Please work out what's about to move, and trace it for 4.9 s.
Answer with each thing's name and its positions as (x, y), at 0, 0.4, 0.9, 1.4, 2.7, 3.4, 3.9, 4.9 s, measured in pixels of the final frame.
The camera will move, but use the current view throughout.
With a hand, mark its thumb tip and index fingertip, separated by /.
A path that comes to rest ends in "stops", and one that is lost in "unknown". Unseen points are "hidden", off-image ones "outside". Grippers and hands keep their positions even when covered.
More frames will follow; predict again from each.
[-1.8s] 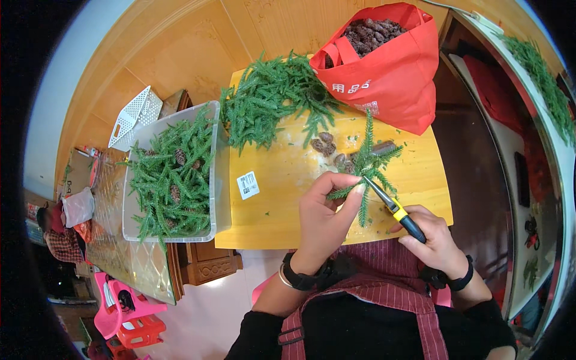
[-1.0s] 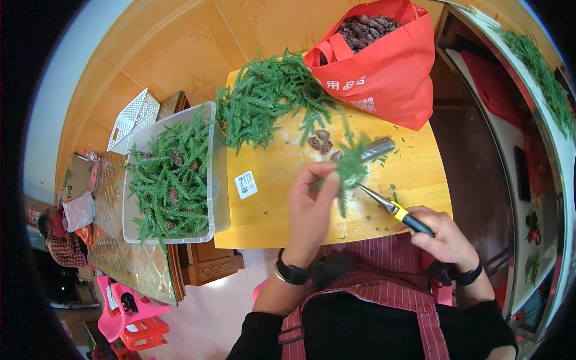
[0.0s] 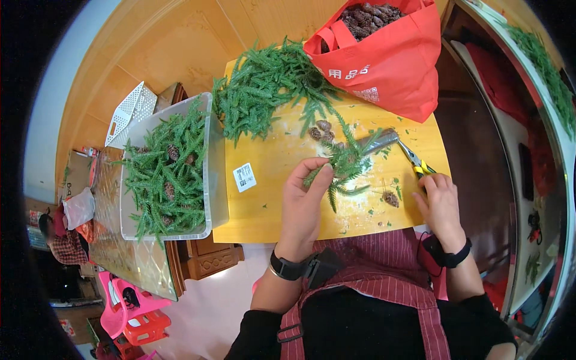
green artificial pine sprig: (346, 164) (354, 167) (360, 166) (367, 165) (372, 172) (371, 172) (368, 172) (380, 202)
small brown pine cone: (391, 198) (394, 193) (382, 210) (378, 187) (379, 182) hidden hidden hidden
left hand: (327, 170)/(328, 161) (340, 175)/(338, 164) (350, 174)/(346, 163) (360, 179)/(350, 168) (363, 184)/(356, 179) (368, 192)/(357, 178) (365, 191)/(351, 179) (376, 214)/(370, 207)
right hand: (419, 196)/(425, 185) (394, 201)/(401, 187) (385, 217)/(378, 197) (380, 197)/(375, 167) (381, 188)/(391, 172) (375, 189)/(400, 141) (370, 198)/(392, 145) (394, 211)/(407, 204)

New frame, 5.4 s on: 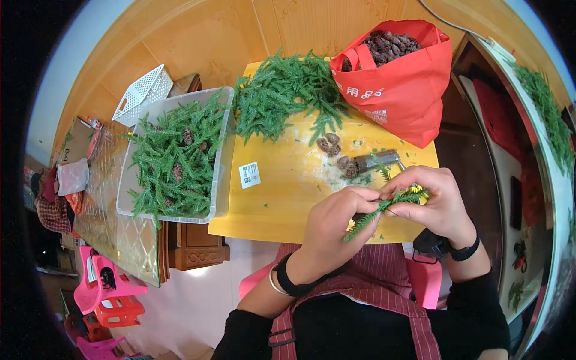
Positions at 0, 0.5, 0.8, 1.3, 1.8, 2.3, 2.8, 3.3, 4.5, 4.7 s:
yellow and black needle-nose pliers: (414, 187) (414, 187) (414, 187) (414, 187) (414, 187) (414, 187) (414, 187) (419, 183) (432, 215) (432, 215)
green artificial pine sprig: (383, 206) (383, 203) (379, 191) (374, 190) (375, 193) (378, 207) (377, 222) (381, 200) (373, 231) (373, 233)
left hand: (376, 216)/(373, 209) (383, 210)/(376, 208) (378, 200)/(370, 197) (367, 195)/(361, 190) (372, 201)/(363, 195) (372, 213)/(364, 204) (373, 224)/(368, 214) (374, 205)/(364, 197) (363, 236)/(358, 219) (364, 237)/(360, 221)
right hand: (389, 211)/(393, 193) (389, 205)/(398, 196) (388, 192)/(398, 190) (386, 193)/(388, 185) (390, 192)/(388, 183) (395, 196)/(389, 186) (386, 218)/(385, 210) (413, 192)/(416, 174) (441, 233)/(449, 223) (439, 232)/(447, 222)

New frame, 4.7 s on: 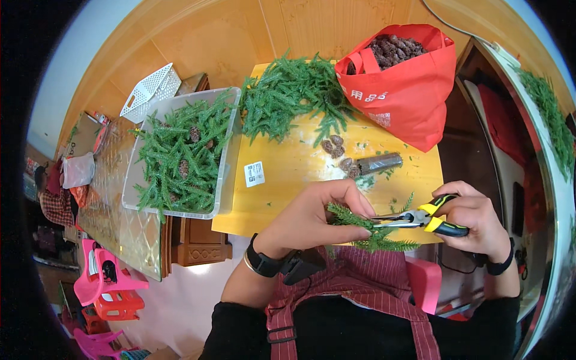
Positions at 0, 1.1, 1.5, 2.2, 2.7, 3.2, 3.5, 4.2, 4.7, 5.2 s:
yellow and black needle-nose pliers: (429, 217) (426, 211) (427, 207) (422, 214) (427, 204) (421, 207) (421, 211) (421, 212) (418, 199) (417, 211)
green artificial pine sprig: (371, 233) (370, 202) (369, 196) (368, 226) (370, 186) (369, 223) (369, 231) (368, 233) (366, 199) (363, 230)
left hand: (362, 236)/(358, 221) (365, 213)/(363, 199) (363, 206)/(360, 194) (360, 227)/(354, 209) (357, 196)/(354, 192) (364, 223)/(368, 204) (365, 229)/(368, 214) (364, 229)/(366, 215) (361, 197)/(360, 187) (364, 222)/(367, 210)
right hand: (438, 235)/(446, 225) (434, 241)/(439, 226) (437, 240)/(440, 222) (428, 244)/(434, 225) (432, 233)/(441, 222) (427, 235)/(432, 219) (424, 234)/(433, 220) (425, 235)/(433, 223) (423, 228)/(434, 220) (422, 235)/(432, 224)

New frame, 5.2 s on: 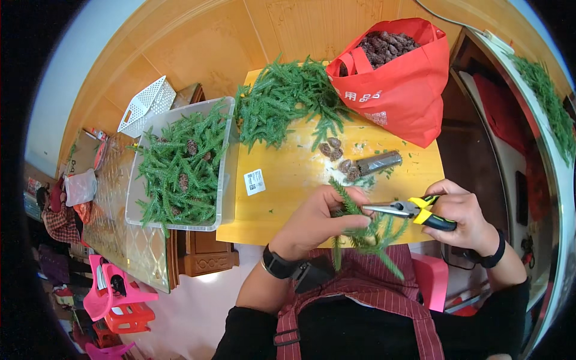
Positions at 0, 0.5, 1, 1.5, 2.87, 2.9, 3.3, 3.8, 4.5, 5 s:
yellow and black needle-nose pliers: (419, 210) (415, 199) (412, 199) (416, 199) (433, 205) (429, 208) (418, 201) (422, 202) (441, 222) (432, 232)
green artificial pine sprig: (365, 233) (365, 190) (363, 202) (365, 209) (362, 192) (363, 192) (364, 188) (365, 198) (376, 219) (368, 217)
left hand: (366, 225)/(368, 213) (358, 197)/(359, 187) (355, 196)/(355, 187) (365, 212)/(364, 200) (354, 196)/(354, 184) (352, 195)/(352, 182) (355, 196)/(353, 185) (358, 201)/(357, 190) (374, 225)/(379, 216) (361, 221)/(364, 210)
right hand: (425, 233)/(435, 221) (420, 229)/(426, 218) (418, 232)/(425, 217) (424, 229)/(432, 217) (432, 232)/(441, 217) (431, 235)/(441, 220) (424, 231)/(432, 217) (430, 224)/(441, 215) (471, 232)/(462, 243) (455, 263)/(447, 256)

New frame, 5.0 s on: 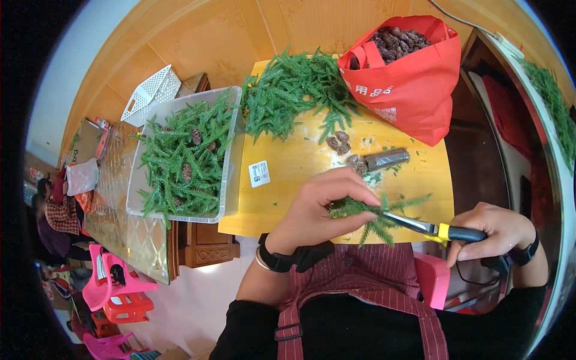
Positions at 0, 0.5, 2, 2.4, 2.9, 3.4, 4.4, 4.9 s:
yellow and black needle-nose pliers: (439, 232) (429, 196) (434, 202) (434, 206) (431, 206) (434, 198) stops
green artificial pine sprig: (376, 214) (372, 204) (377, 234) (376, 233) (378, 224) (382, 212) (383, 204) (383, 207)
left hand: (369, 219)/(373, 208) (369, 202)/(368, 188) (374, 238)/(375, 220) (373, 232)/(375, 217) (382, 218)/(382, 207) (381, 213)/(381, 201) (380, 209)/(373, 186) (381, 212)/(376, 191)
right hand: (461, 265)/(452, 257) (438, 230)/(450, 211) (446, 214)/(459, 201) (447, 218)/(460, 208) (435, 234)/(447, 218) (438, 231)/(446, 214) (437, 240)/(449, 218) (438, 237)/(451, 220)

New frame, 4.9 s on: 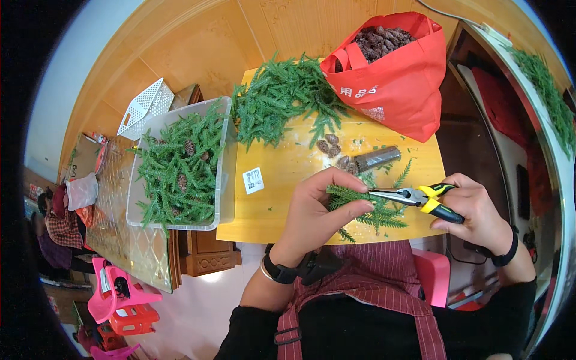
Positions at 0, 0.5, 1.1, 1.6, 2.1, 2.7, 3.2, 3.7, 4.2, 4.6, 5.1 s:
yellow and black needle-nose pliers: (426, 198) (422, 197) (423, 200) (425, 193) (417, 198) (419, 197) (422, 207) (417, 187) (408, 189) stops
green artificial pine sprig: (370, 206) (367, 209) (366, 216) (366, 200) (365, 200) (365, 218) (365, 236) (158, 158) hidden hidden hidden
left hand: (369, 211)/(362, 191) (367, 206)/(361, 190) (365, 209)/(360, 193) (367, 201)/(363, 182) (365, 200)/(363, 187) (365, 215)/(367, 196) (368, 234)/(376, 216) (153, 169)/(146, 157) (165, 158)/(156, 147) (284, 167)/(265, 128) (324, 183)/(315, 150)
right hand: (431, 233)/(444, 214) (429, 230)/(439, 211) (431, 232)/(443, 212) (429, 234)/(440, 214) (421, 233)/(432, 216) (429, 228)/(434, 204) (429, 237)/(441, 213) (431, 202)/(438, 196) (419, 213)/(416, 195) (445, 159)/(443, 156) (391, 50)/(392, 47)

